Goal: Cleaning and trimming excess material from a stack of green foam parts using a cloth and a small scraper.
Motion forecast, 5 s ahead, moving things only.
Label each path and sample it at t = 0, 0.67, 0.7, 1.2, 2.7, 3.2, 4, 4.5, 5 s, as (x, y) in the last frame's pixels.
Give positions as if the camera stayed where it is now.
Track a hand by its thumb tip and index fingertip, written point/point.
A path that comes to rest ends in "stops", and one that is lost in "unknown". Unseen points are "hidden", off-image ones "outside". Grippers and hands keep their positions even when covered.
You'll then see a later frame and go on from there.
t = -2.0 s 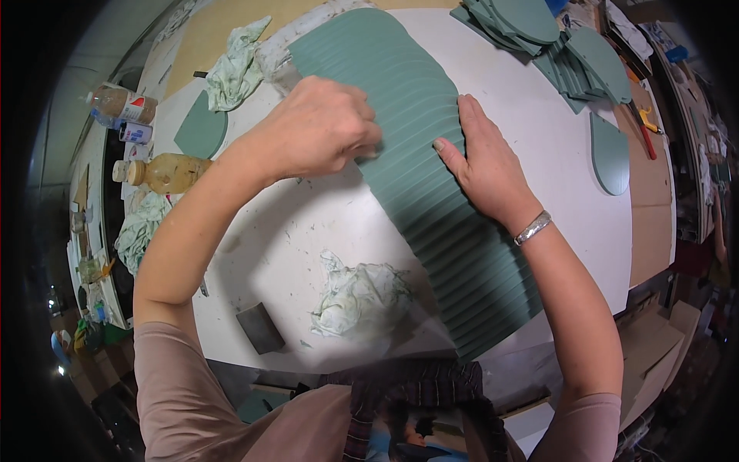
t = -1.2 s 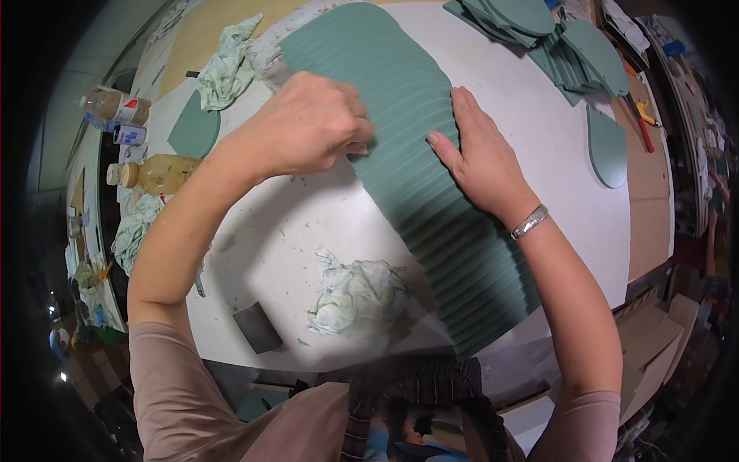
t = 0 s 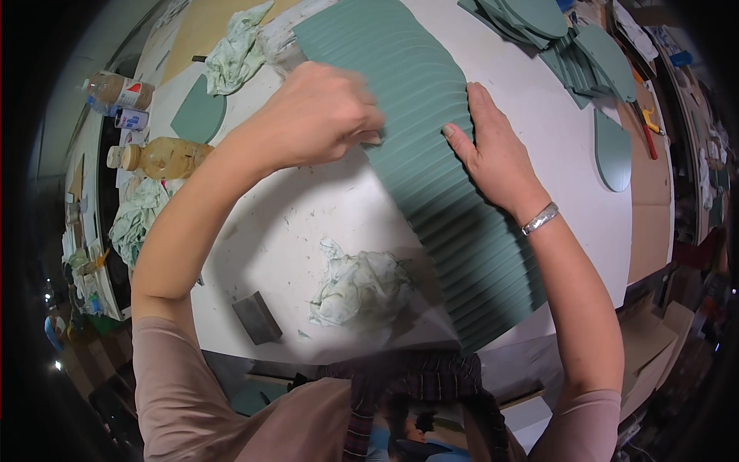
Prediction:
small flat grey scraper: (372, 142) (341, 159) (341, 158) (360, 154) (410, 169) (328, 178) (407, 156) (316, 165) (347, 147)
left hand: (361, 132)/(354, 127) (337, 150)/(329, 144) (332, 152)/(324, 146) (349, 145)/(345, 139) (388, 180)/(393, 164) (342, 184)/(338, 189) (403, 168)/(392, 154) (332, 167)/(329, 174) (355, 155)/(347, 145)
right hand: (447, 130)/(476, 87) (447, 130)/(474, 90) (447, 131)/(474, 91) (447, 130)/(475, 89) (433, 128)/(459, 92) (431, 125)/(460, 86) stops

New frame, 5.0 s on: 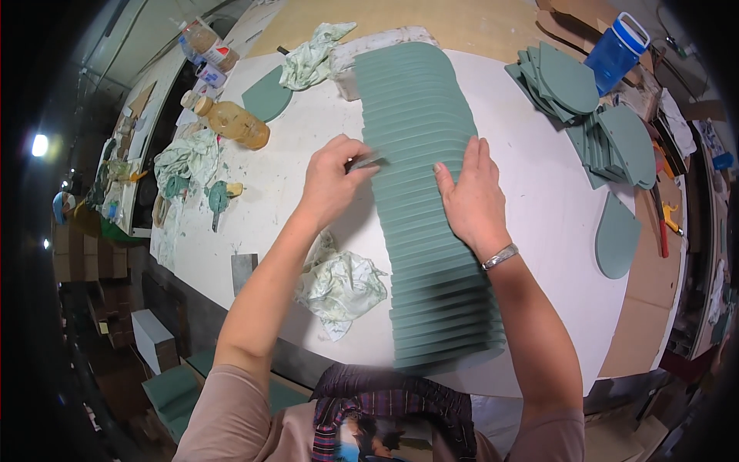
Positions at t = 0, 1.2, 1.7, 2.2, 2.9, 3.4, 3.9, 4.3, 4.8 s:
left hand: (370, 170)/(367, 160) (374, 154)/(369, 148) (358, 165)/(352, 156) (366, 162)/(358, 155) (375, 158)/(367, 147) stops

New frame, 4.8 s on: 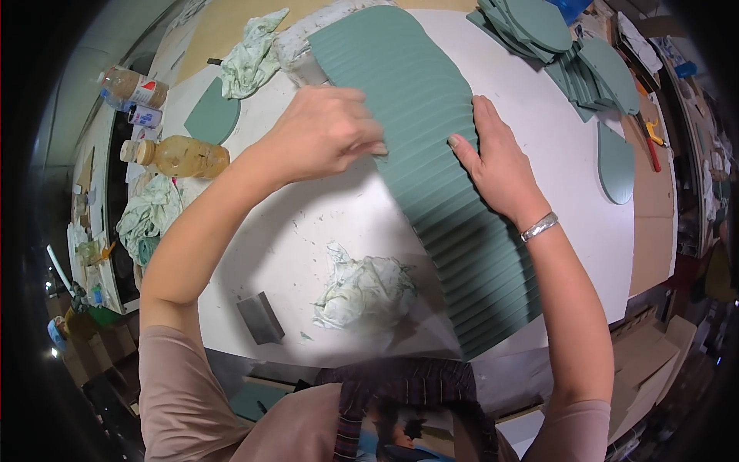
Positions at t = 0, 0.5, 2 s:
left hand: (373, 145)/(360, 140) (369, 148)/(356, 141) (381, 159)/(374, 144)

